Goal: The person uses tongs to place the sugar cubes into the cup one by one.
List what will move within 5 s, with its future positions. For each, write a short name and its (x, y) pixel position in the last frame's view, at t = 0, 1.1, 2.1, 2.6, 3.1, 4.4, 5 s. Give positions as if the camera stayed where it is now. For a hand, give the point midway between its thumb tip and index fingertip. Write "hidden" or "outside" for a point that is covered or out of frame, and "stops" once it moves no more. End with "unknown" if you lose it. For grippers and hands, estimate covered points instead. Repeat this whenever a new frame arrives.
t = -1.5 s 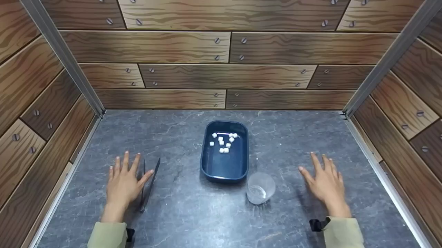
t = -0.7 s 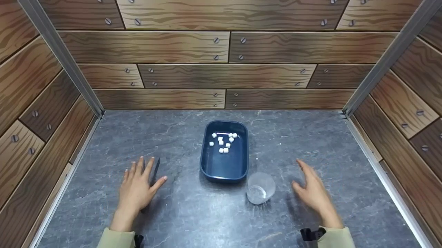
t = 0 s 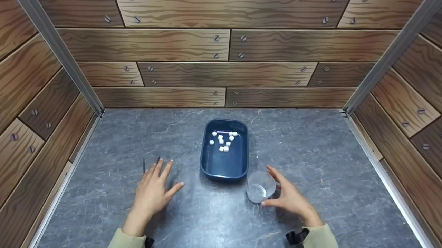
black tongs: (151, 165) (149, 175) (147, 177) (149, 178) (148, 177) (172, 158) (199, 157)
clear plastic cup: (260, 187) (260, 185) (261, 184) (262, 184) (262, 181) (264, 167) (264, 167)
left hand: (186, 174) (162, 183) (155, 193) (154, 195) (152, 190) (175, 170) (198, 170)
right hand: (269, 185) (263, 185) (264, 183) (265, 184) (265, 181) (266, 169) (266, 168)

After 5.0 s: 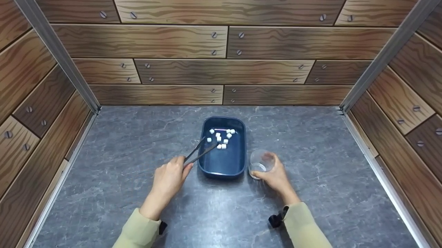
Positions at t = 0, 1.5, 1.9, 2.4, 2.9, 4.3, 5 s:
black tongs: (197, 154) (208, 152) (209, 151) (210, 151) (209, 151) (243, 159) (231, 154)
white sugar cube: (219, 147) (219, 147) (219, 146) (218, 146) (218, 146) (259, 150) hidden
left hand: (196, 167) (208, 160) (208, 159) (208, 159) (209, 160) (239, 168) (228, 163)

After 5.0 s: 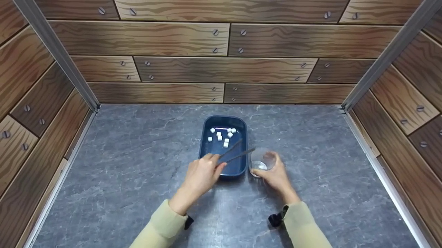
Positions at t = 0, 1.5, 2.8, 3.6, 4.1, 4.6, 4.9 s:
black tongs: (232, 154) (212, 154) (216, 151) stops
left hand: (229, 164) (211, 163) (217, 161) (216, 161) (216, 162) stops

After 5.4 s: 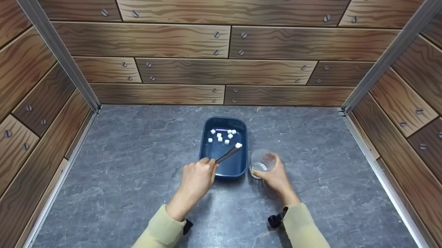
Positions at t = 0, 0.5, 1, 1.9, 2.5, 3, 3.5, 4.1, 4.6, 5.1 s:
black tongs: (226, 155) (241, 158) (247, 163) (214, 153) (208, 150) (208, 146) stops
white sugar cube: (238, 145) (256, 148) hidden hidden hidden hidden hidden hidden hidden hidden
left hand: (223, 167) (237, 169) (243, 173) (212, 163) (208, 161) (209, 157) stops

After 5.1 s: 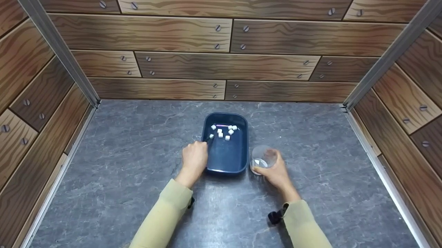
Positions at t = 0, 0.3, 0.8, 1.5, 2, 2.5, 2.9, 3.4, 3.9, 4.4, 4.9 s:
black tongs: (209, 141) (210, 141) (214, 142) (233, 147) (248, 157) (248, 156) (230, 150) (217, 148) stops
white sugar cube: (211, 136) (212, 136) (220, 135) (243, 139) (259, 150) hidden hidden hidden hidden hidden hidden
left hand: (210, 150) (210, 151) (212, 153) (231, 158) (245, 168) (244, 166) (228, 162) (217, 159) stops

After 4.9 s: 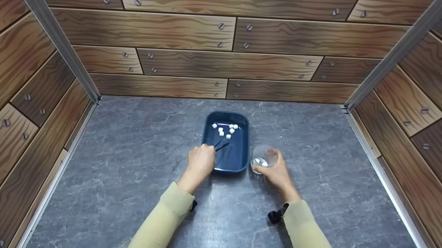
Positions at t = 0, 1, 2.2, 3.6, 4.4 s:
black tongs: (220, 145) (222, 141) (223, 144) (246, 155) (248, 155)
white sugar cube: (229, 136) (229, 136) (229, 139) (258, 146) hidden
left hand: (218, 157) (220, 152) (220, 156) (242, 165) (243, 165)

